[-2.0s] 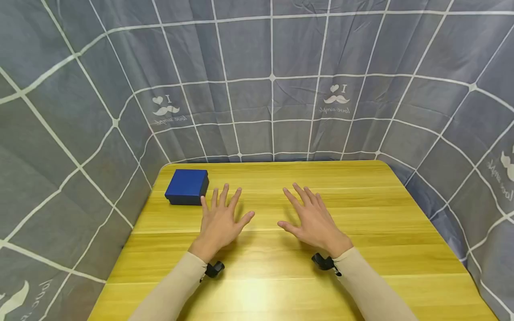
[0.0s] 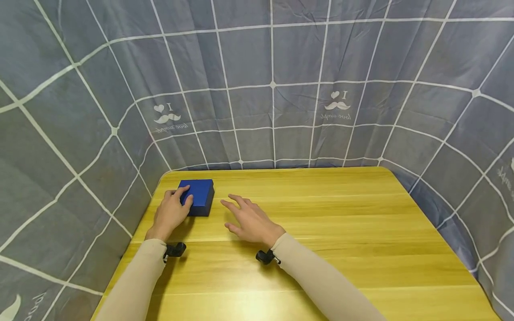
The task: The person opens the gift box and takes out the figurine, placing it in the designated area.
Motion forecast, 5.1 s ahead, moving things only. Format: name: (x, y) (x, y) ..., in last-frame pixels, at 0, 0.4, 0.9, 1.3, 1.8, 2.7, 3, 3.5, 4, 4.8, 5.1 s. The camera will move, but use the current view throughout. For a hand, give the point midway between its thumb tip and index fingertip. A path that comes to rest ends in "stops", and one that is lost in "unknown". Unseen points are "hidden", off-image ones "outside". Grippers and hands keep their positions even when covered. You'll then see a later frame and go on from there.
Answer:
blue gift box lid: (194, 193) (204, 198) (217, 204) (226, 208) (238, 212) (262, 220) (269, 221) (276, 224) (280, 223) stops
dark blue gift box base: (196, 204) (205, 210) (218, 215) (227, 219) (238, 224) (262, 232) (269, 233) (277, 235) (280, 235) stops
left hand: (186, 191) (196, 196) (208, 201) (218, 207) (231, 212) (257, 223) (263, 225) (270, 227) (274, 227) (272, 226) (269, 224)
right hand: (220, 213) (213, 214) (220, 216) (230, 221) (243, 226) (269, 235) (276, 236) (285, 239) (289, 239) (290, 234) (289, 225)

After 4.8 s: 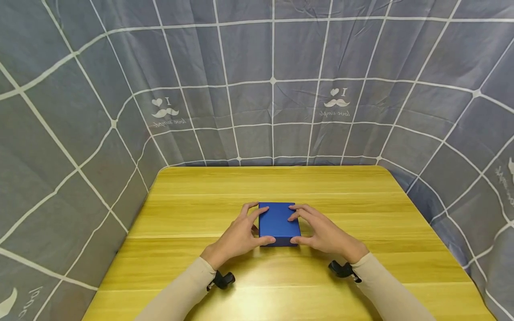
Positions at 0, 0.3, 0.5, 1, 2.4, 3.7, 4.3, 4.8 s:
blue gift box lid: (279, 219) (279, 220) (279, 220) (279, 219) (275, 217) (274, 212) (270, 206) (266, 202)
left hand: (269, 223) (267, 222) (267, 222) (266, 222) (263, 220) (261, 214) (258, 207) (253, 201)
right hand: (287, 232) (287, 223) (287, 223) (287, 223) (283, 221) (283, 214) (280, 210) (277, 206)

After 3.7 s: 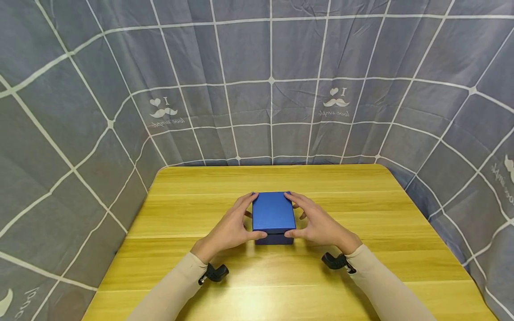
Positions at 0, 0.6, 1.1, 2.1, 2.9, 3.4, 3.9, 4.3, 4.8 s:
blue gift box lid: (273, 211) (269, 206) (265, 202) (254, 191) (246, 190) (241, 189) (237, 189) (233, 189) (229, 191)
left hand: (260, 214) (257, 207) (252, 201) (238, 191) (229, 188) (223, 187) (220, 188) (215, 190) (210, 194)
right hand: (282, 214) (279, 209) (276, 205) (270, 194) (263, 195) (257, 198) (254, 200) (250, 203) (245, 205)

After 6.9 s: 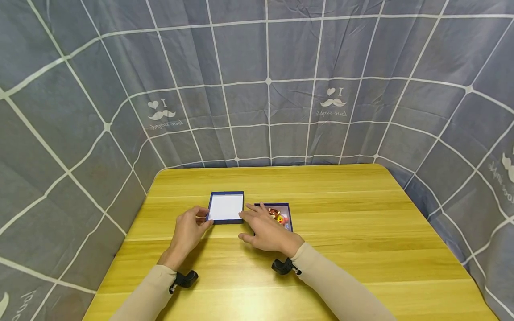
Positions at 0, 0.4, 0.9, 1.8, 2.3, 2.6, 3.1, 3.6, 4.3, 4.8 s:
red-brown figurine with green body: (273, 212) (273, 212) (273, 212) (273, 212) (273, 212) (273, 212) (271, 215) (268, 219) (274, 207) (277, 200)
left hand: (207, 217) (209, 216) (220, 214) (259, 219) (268, 219) stops
right hand: (236, 226) (237, 224) (246, 219) (268, 211) (270, 214) (268, 215) (265, 217) (261, 219) (267, 206) (271, 199)

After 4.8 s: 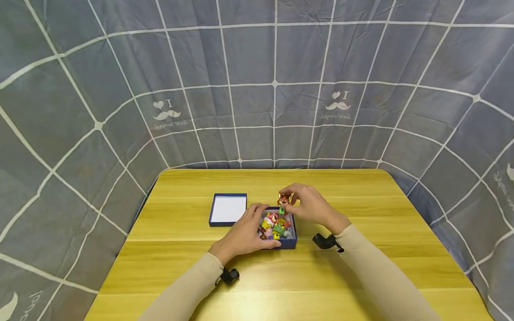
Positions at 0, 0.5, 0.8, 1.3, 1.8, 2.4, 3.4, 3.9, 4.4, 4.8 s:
red-brown figurine with green body: (284, 202) (292, 196) (297, 196) (302, 195) (303, 197) (303, 200) stops
right hand: (278, 201) (287, 194) (292, 193) (296, 193) (299, 196) (300, 200) (298, 203) (298, 200) stops

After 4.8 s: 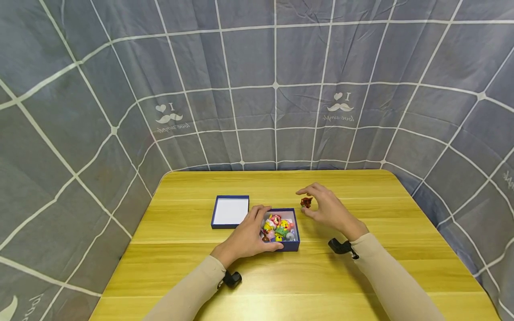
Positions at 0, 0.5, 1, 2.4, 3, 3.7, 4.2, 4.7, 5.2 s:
right hand: (297, 202) (290, 211) (285, 219) (278, 230) (278, 227) (274, 227) (274, 224) (276, 220) (277, 215)

